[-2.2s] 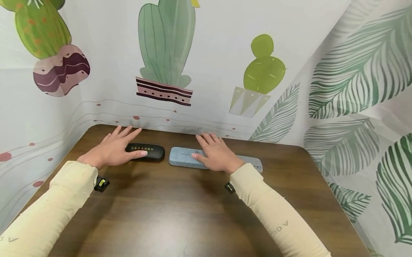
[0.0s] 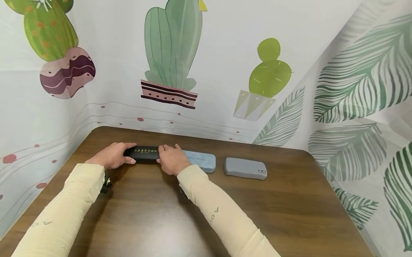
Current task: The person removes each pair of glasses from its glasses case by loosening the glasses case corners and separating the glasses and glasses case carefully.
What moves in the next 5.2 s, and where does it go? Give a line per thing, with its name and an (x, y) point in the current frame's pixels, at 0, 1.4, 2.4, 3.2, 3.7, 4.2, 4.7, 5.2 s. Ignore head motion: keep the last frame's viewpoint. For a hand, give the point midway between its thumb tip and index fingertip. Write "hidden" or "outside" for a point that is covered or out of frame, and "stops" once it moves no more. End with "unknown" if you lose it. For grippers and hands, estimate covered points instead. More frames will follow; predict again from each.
black glasses case with gold lettering: (143, 154) (142, 152) (141, 150) (142, 152) (142, 156) (143, 162) (140, 168) (136, 174)
left hand: (137, 153) (134, 153) (132, 151) (134, 153) (135, 156) (134, 163) (131, 169) (128, 175)
right hand: (160, 155) (160, 157) (161, 157) (162, 159) (164, 162) (164, 170) (162, 176) (160, 183)

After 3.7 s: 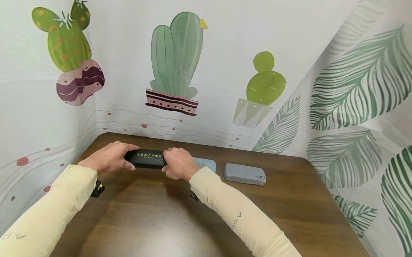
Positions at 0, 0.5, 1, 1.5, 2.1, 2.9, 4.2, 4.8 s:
black glasses case with gold lettering: (145, 158) (146, 164) (143, 169) (140, 175) (137, 180) (137, 185) stops
left hand: (138, 160) (138, 166) (134, 171) (132, 177) (128, 180) (129, 187) stops
right hand: (166, 165) (166, 172) (164, 178) (162, 185) (158, 190) (157, 195) (152, 196) (152, 194)

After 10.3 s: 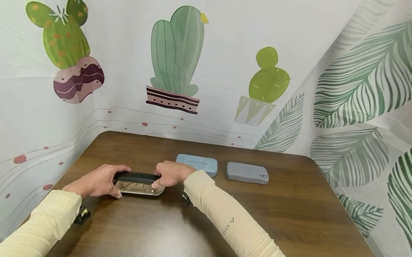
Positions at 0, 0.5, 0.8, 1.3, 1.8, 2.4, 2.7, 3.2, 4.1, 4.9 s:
black glasses case with gold lettering: (138, 183) (139, 183) (139, 184) (140, 183) (140, 183) (139, 183) (139, 183) (133, 177) stops
thin metal-framed eyeglasses: (138, 188) (138, 188) (138, 188) (138, 188) (138, 188) (138, 188) (138, 188) (138, 188) (128, 185) (128, 185)
right hand: (157, 187) (154, 184) (154, 182) (155, 179) (158, 180) (155, 175) (154, 175) (140, 191) (139, 191) (141, 186)

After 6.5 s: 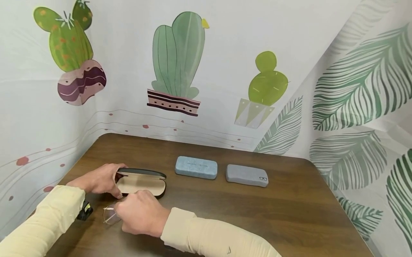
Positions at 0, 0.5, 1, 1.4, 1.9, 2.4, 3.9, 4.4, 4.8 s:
thin metal-framed eyeglasses: (113, 214) (113, 223) (118, 222) (118, 220) (128, 222) stops
right hand: (130, 219) (128, 225) (132, 222) (133, 220) (131, 193) (153, 173) (151, 180) (151, 182) (151, 184)

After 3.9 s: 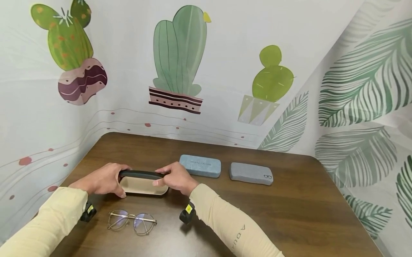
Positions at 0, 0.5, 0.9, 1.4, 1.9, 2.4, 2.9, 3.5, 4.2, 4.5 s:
black glasses case with gold lettering: (143, 183) (143, 182) (142, 184) (143, 183) (142, 184) (141, 184) (142, 185) (143, 182) (145, 168) (145, 165)
left hand: (129, 185) (130, 186) (130, 187) (130, 187) (130, 187) (131, 187) (130, 187) (130, 183) (133, 168) (132, 165)
right hand: (154, 180) (154, 182) (154, 183) (154, 185) (155, 189) (155, 189) (156, 190) (158, 185) (160, 170) (160, 167)

